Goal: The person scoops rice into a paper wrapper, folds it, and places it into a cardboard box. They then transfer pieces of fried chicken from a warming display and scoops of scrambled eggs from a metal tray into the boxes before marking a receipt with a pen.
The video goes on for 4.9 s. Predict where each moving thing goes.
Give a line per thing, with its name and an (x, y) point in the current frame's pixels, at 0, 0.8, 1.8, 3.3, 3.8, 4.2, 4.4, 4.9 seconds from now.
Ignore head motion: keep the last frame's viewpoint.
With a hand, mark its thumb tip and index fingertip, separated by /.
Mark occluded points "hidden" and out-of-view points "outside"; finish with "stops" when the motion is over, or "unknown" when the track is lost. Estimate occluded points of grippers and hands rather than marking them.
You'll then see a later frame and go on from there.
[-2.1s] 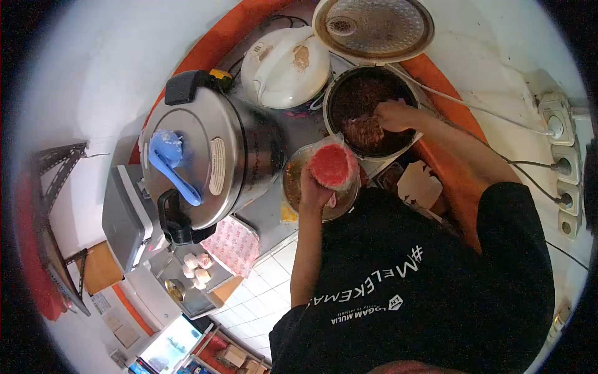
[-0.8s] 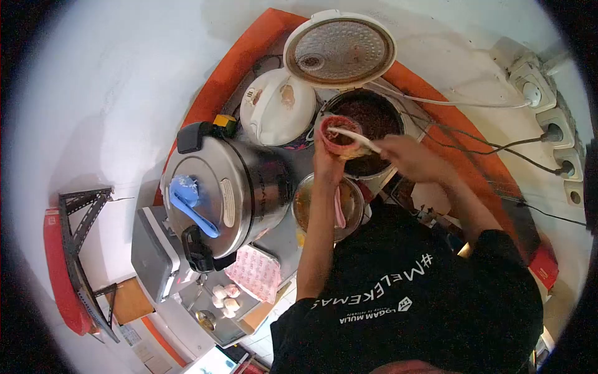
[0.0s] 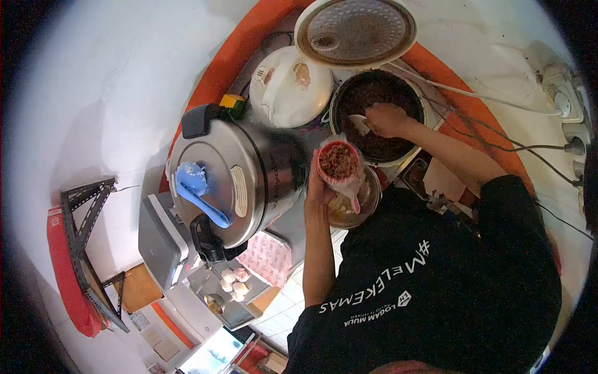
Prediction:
red rice mold with plastic liner: (338, 162) (356, 122) (357, 116) (293, 238) (283, 239) (292, 245) (279, 257) (264, 256)
white rice paddle: (361, 123) (376, 107) (386, 113) (396, 190) (383, 163) (333, 187) hidden hidden
white rice cooker lid: (355, 31) (355, 31) (355, 31) (376, 114) (369, 123) stops
left hand: (314, 150)/(340, 144) (325, 120)/(343, 110) (333, 116)/(349, 102) (277, 245)/(283, 227) (268, 252)/(274, 236) (265, 263)/(273, 249) (259, 271)/(262, 261) (279, 282)/(276, 278)
right hand: (367, 120)/(375, 121) (398, 122)/(394, 111) (399, 134)/(393, 130) (415, 149)/(410, 140) (404, 141)/(397, 117) (286, 250)/(284, 245) (265, 261)/(264, 258) (262, 265)/(251, 260)

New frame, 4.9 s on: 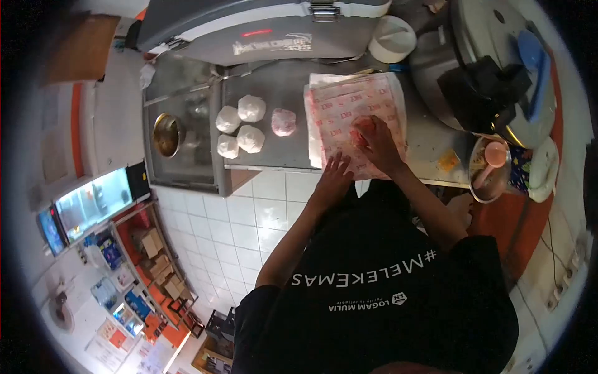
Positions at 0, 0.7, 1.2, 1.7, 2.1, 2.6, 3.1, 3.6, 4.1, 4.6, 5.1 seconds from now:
red rice mold with plastic liner: (363, 134) (426, 138) stops
pink printed paper wrapper with red rice: (356, 124) (359, 126) (357, 128) (359, 127) (365, 127) (351, 121) (349, 120) (357, 129) (361, 144) (357, 145) (358, 136)
left hand: (350, 181)/(350, 172) (336, 177)/(343, 168) (332, 171)/(338, 165) (342, 171)/(341, 163) (325, 123)/(328, 119) (319, 128)/(308, 122) (320, 144)/(312, 127) (348, 111)/(351, 104) (358, 142)/(364, 134) (341, 142)/(343, 132) (344, 141)/(344, 135)
right hand: (361, 143)/(359, 124) (385, 170)/(385, 155) (388, 171)/(387, 169) (375, 162)/(373, 156) (393, 120)/(390, 114) (348, 136)/(349, 128) (348, 139)/(347, 125) (361, 148)/(354, 131) (362, 152)/(359, 137) (380, 142)/(377, 130) (372, 135)/(373, 130)

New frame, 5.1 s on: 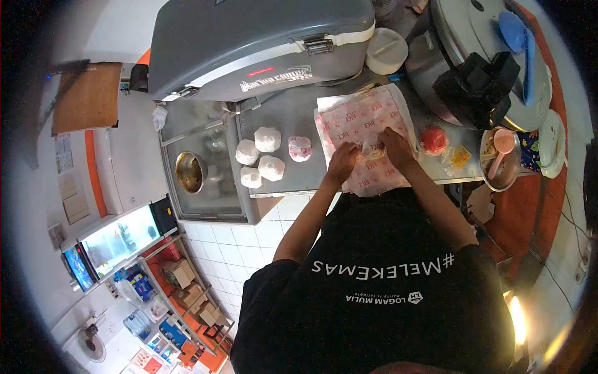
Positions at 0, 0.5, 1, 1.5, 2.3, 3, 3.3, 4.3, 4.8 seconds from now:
pink printed paper wrapper with red rice: (371, 151) (374, 153) (377, 161) (333, 200) (320, 238) (345, 344) (372, 360) (403, 347) (403, 347)
white wrapped rice ball: (250, 178) (250, 178) (250, 178) (250, 178) (258, 169) (390, 328) (407, 352) (413, 332) (413, 332)
left hand: (359, 157)/(358, 152) (357, 146)/(356, 135) (367, 156)/(367, 152) (347, 205)/(350, 174) (272, 174)/(247, 159) (382, 324)/(397, 325) (403, 346)/(412, 352) unknown
right hand: (383, 147)/(384, 142) (384, 141)/(385, 135) (374, 175)/(367, 146) (341, 210)/(328, 171) (315, 243)/(322, 228) (347, 348)/(352, 342) (371, 365)/(376, 359) (401, 352)/(403, 351) (381, 353)/(382, 351)

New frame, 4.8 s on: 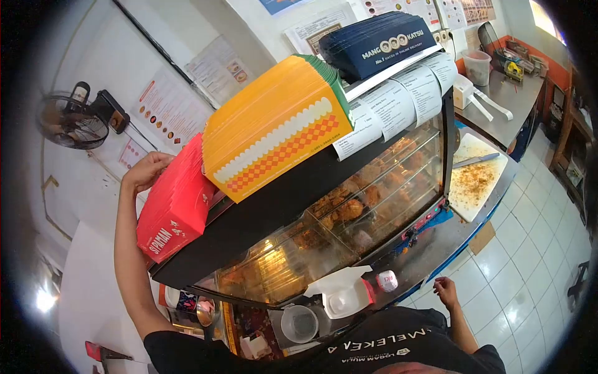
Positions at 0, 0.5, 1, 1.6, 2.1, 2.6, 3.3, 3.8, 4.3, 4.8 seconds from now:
pink printed paper wrapper with red rice: (387, 280) (387, 280) (387, 280) (387, 280) (387, 280) (387, 280) (387, 280) (387, 280) (386, 282) (400, 281)
red cardboard meal box: hidden (131, 123) hidden (527, 259) (499, 281) (501, 270) (462, 268) (451, 255) (430, 247) (415, 251)
left hand: (173, 159)/(181, 162) (127, 114)/(122, 104) unknown
right hand: (436, 283)/(436, 282) (450, 269)/(450, 266) (568, 244)/(556, 217) (540, 244)/(539, 232) (507, 289)/(509, 257) (518, 241)/(506, 238) (486, 267)/(483, 255) (475, 262)/(473, 246) (451, 255)/(450, 258) (439, 262)/(436, 266)

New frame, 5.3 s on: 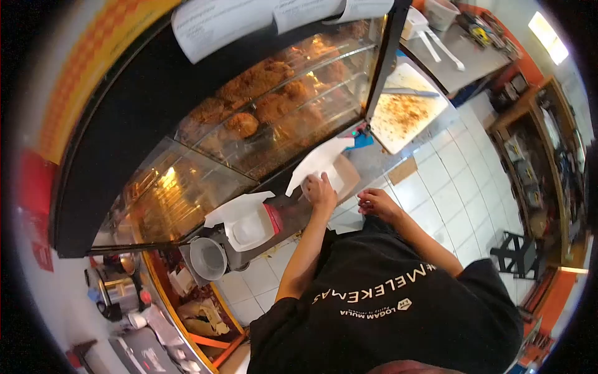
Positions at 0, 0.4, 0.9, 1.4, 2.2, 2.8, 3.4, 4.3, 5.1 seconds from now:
pink printed paper wrapper with red rice: (315, 185) (324, 195) hidden hidden hidden hidden hidden hidden hidden
brown paper takeout box: hidden hidden hidden hidden hidden hidden hidden (162, 323) (175, 310)
left hand: (333, 190)/(322, 174) (338, 234)/(334, 231) (347, 335)/(349, 339) (261, 341)/(257, 338) unknown
right hand: (362, 194)/(360, 197) (372, 199)/(382, 198) (254, 313)/(259, 312) (187, 309)/(189, 308) outside unknown

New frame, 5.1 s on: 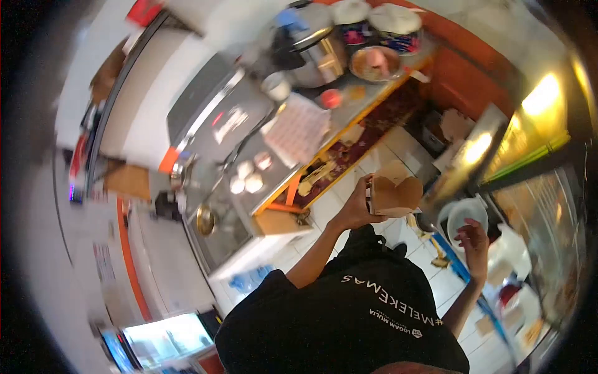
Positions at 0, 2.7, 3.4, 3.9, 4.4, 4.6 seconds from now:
brown paper takeout box: (394, 192) (288, 122) stops
blue rice scoop: (291, 20) hidden hidden (293, 108) (285, 117) (294, 123)
large steel rice cooker lid: (301, 26) hidden hidden (294, 32) stops

